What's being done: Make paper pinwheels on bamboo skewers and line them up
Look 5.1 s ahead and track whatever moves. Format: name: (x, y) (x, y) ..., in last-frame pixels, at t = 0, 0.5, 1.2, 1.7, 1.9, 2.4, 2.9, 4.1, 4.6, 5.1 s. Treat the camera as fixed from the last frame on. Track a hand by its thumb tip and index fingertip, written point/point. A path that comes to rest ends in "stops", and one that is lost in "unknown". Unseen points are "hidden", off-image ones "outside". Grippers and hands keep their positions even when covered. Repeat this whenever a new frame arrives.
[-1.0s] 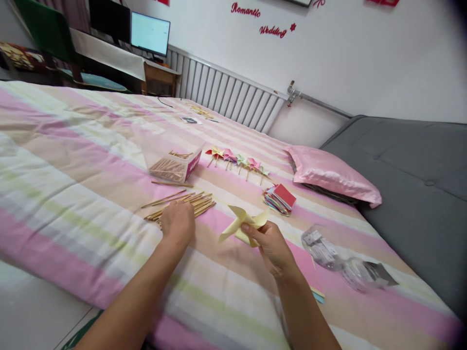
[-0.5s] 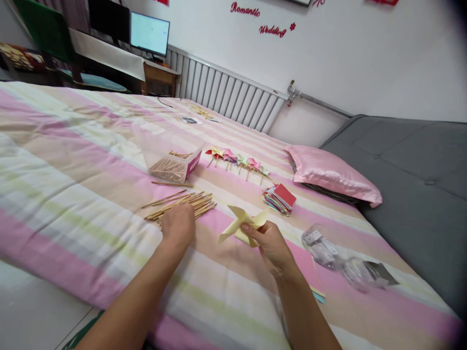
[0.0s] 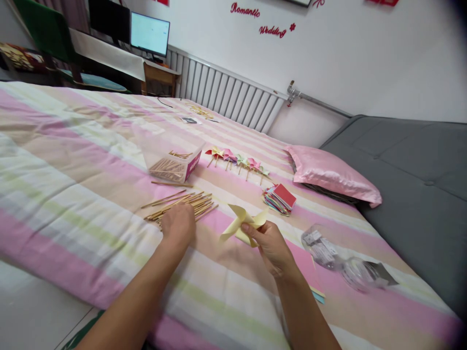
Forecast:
yellow paper pinwheel: (244, 223) (245, 222) (265, 242) (268, 247) (269, 247) (270, 248) (271, 248) (272, 250) (273, 250) (277, 254)
bamboo skewer: (203, 214) (202, 214) (241, 217) (245, 226) (246, 228) (247, 229) (248, 229) (248, 232) stops
left hand: (186, 217)/(188, 218) (182, 218)/(186, 219) (235, 221)/(233, 226) (235, 224)/(235, 228) (236, 226)/(235, 230) (236, 229)/(235, 232) (236, 231)/(236, 232) (237, 229)/(236, 234) (237, 232)/(236, 235) (238, 232)/(237, 238)
right hand: (242, 225)/(240, 220) (242, 225)/(241, 220) (260, 237)/(261, 237) (262, 237)/(263, 239) (261, 238)/(265, 238) (261, 242)/(266, 239) (259, 242)/(267, 239) (263, 244)/(269, 241) (265, 246)/(270, 243) (271, 247)/(272, 246)

